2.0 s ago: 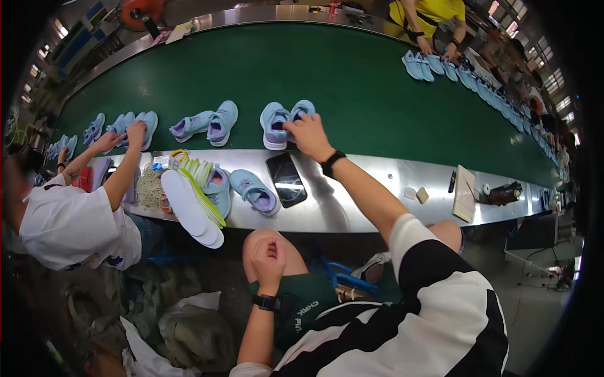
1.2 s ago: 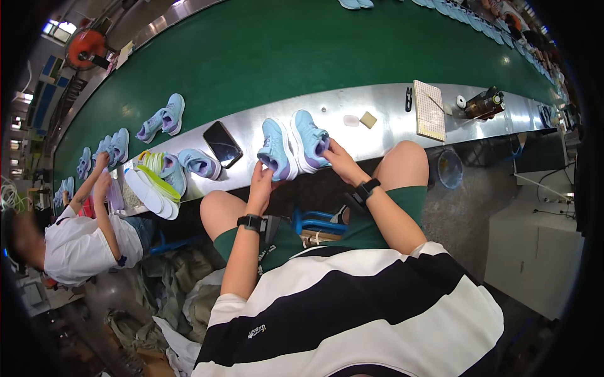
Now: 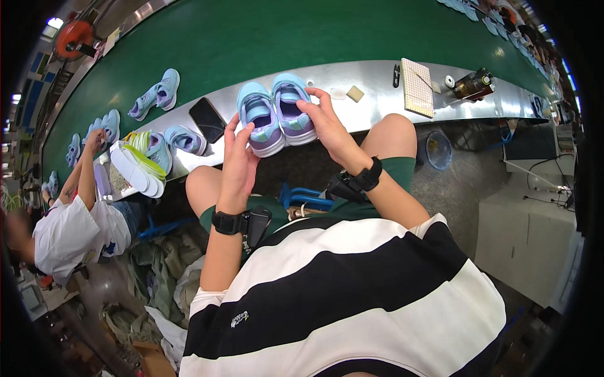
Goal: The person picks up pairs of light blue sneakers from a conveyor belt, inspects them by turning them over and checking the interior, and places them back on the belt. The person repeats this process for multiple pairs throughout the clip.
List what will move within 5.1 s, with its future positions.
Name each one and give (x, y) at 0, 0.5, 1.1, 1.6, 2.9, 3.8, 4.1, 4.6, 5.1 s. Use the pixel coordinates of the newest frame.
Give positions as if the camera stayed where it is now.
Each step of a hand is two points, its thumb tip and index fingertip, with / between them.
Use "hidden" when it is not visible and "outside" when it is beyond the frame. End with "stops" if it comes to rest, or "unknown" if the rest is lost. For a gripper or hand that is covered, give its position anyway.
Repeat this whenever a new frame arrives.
pair of light blue sneakers: (277, 114) (280, 118) (317, 85) outside stops
pair of light blue sneakers: (156, 95) (156, 95) (156, 95) (156, 95) (236, 75) (280, 126) (280, 124) (278, 116) (282, 119)
left hand: (248, 126)/(241, 113) (242, 157)/(237, 142) (207, 180)/(206, 176) (209, 180)/(208, 180) (211, 179)/(211, 179) (261, 146)/(256, 132) (248, 152)/(236, 128) (253, 137)/(235, 116) (263, 129)/(261, 126)
right hand: (301, 104)/(303, 92) (293, 130)/(276, 129) (327, 66)/(336, 66) outside (237, 85)/(228, 79) (305, 136)/(297, 119) (314, 141)/(311, 109) (300, 121)/(307, 91) (296, 130)/(306, 112)

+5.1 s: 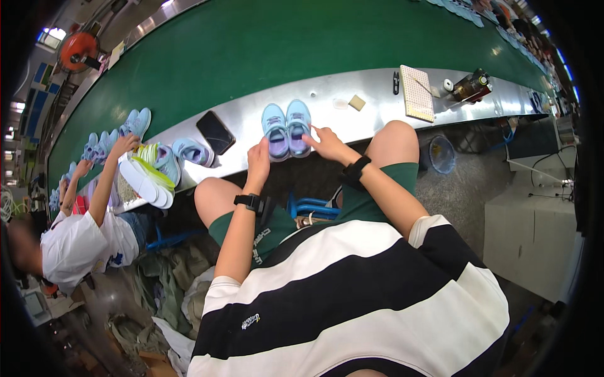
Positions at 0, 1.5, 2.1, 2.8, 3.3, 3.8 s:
pair of light blue sneakers: (287, 130) outside outside hidden hidden hidden
left hand: (269, 140)/(267, 137) (262, 137)/(258, 127) (283, 165)/(282, 158) (297, 204)/(296, 214) (304, 224)/(299, 227) (307, 210)/(301, 212)
right hand: (301, 140)/(310, 123) (322, 59)/(325, 52) (399, 196)/(394, 198) (380, 222)/(381, 225) (371, 220)/(372, 225) (376, 216)/(377, 221)

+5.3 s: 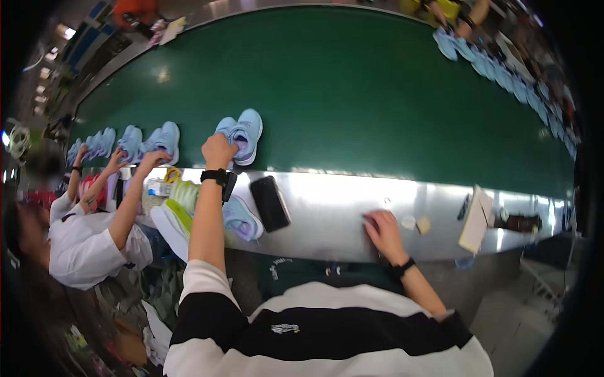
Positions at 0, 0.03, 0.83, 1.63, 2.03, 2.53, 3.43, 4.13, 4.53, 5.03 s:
pair of light blue sneakers: (240, 136) (249, 138) (354, 213) (354, 213) (348, 202) (352, 211) (452, 61) stops
pair of light blue sneakers: (161, 141) (161, 141) (161, 141) (161, 141) (161, 141) (161, 141) (161, 141) (189, 141) (206, 129) (355, 223)
left hand: (235, 148)/(225, 145) (244, 152)/(232, 150) (325, 234)/(329, 219) (334, 254)/(316, 222) (323, 227)/(321, 210) (312, 243)/(313, 235) (286, 220)/(288, 215) (192, 150)/(163, 136) (201, 132)/(182, 121) (324, 237)/(312, 217)
right hand: (367, 226)/(369, 217) (364, 227)/(366, 217) (381, 239)/(382, 216) (384, 259)/(401, 218) (369, 239)/(381, 207) (365, 236)/(358, 233) (433, 125)/(432, 112) (353, 255)/(348, 233) (347, 253)/(344, 229) (361, 234)/(375, 209)

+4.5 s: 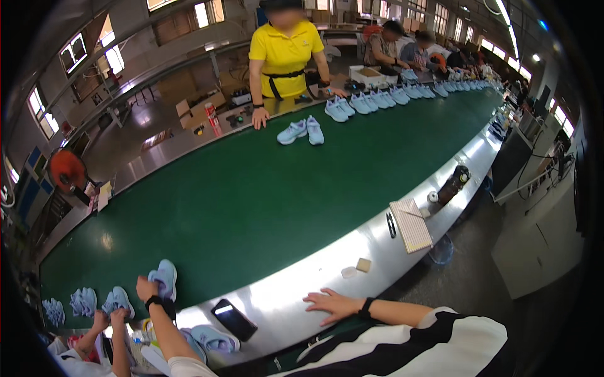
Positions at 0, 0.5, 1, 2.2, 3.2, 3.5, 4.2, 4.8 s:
pair of light blue sneakers: (162, 281) (299, 293) (298, 288) (288, 279) (319, 225) (311, 124) stops
left hand: (159, 285)/(141, 279) (289, 322)/(272, 313) (282, 323)/(271, 305) (274, 307)/(268, 297) (273, 321)/(276, 320) (274, 320)/(277, 320) (276, 321)/(275, 318) (292, 326)/(289, 329)
right hand: (321, 325)/(307, 309) (316, 303)/(315, 280) (325, 296)/(319, 276) (314, 295)/(312, 273) (320, 221)/(327, 218) (289, 111)/(294, 102) (322, 300)/(317, 292) (324, 302)/(319, 295)

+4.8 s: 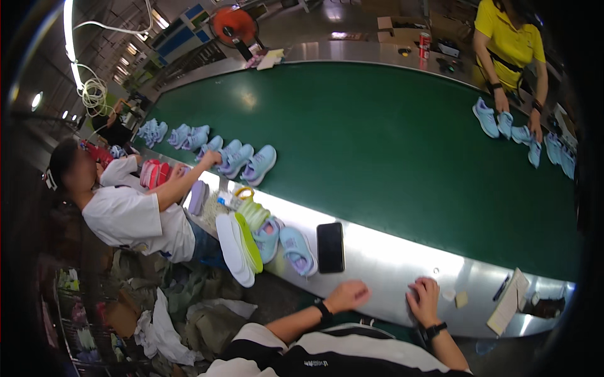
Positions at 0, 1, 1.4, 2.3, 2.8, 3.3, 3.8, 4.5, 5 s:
light blue sneaker: (238, 160) (238, 160) (238, 160) hidden hidden (402, 273) (404, 281) (407, 310) (398, 299)
light blue sneaker: (260, 164) (260, 164) (260, 164) hidden hidden (420, 270) (428, 270) (433, 288) (420, 271)
left hand: (369, 292)/(363, 292) (375, 285)/(370, 284) (376, 284)/(372, 281) (283, 158)/(271, 148) (301, 168)/(287, 151) (383, 282)/(376, 263) (378, 280)/(385, 264) (380, 301)/(383, 276) (379, 294)/(380, 265)
right hand: (409, 297)/(412, 289) (419, 277)/(422, 276) (419, 278)/(421, 277) (414, 281)/(417, 282) (414, 278)/(416, 280) (411, 289)/(427, 272) (426, 293)/(429, 271) (425, 312)/(449, 289) (429, 295)/(438, 284)

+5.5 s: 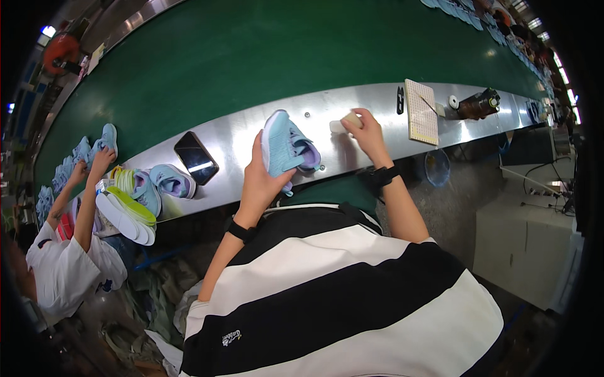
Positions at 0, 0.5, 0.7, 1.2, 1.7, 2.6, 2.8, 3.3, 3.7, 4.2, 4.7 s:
light blue sneaker: (280, 146) (288, 152) (288, 152) (285, 154) (251, 157) (259, 137) (261, 140) (255, 133) (306, 43) outside outside
light blue sneaker: (307, 154) (307, 154) (307, 154) (307, 154) (307, 154) (282, 130) (284, 139) (276, 154) (334, 33) outside outside
small tan eraser block: (351, 121) (306, 144) (301, 113) (298, 136) (373, 123) (380, 125) stops
left hand: (291, 169)/(259, 131) (295, 174)/(273, 136) (295, 174)/(274, 135) (297, 173)/(274, 138) (256, 168)/(228, 146) (242, 143)/(239, 138) (248, 162)/(248, 152) (240, 167)/(245, 165) (244, 167)/(247, 167) (247, 166)/(248, 163) (158, 121)/(151, 119)
right hand: (342, 120)/(349, 114) (297, 140)/(306, 138) (299, 121)/(309, 122) (293, 139)/(299, 138) (366, 120)/(379, 111) (290, 126)/(293, 110) (296, 147)/(296, 126) (276, 149)/(274, 144) (319, 12)/(330, 12) (302, 89)/(305, 80) (313, 174)/(301, 156)

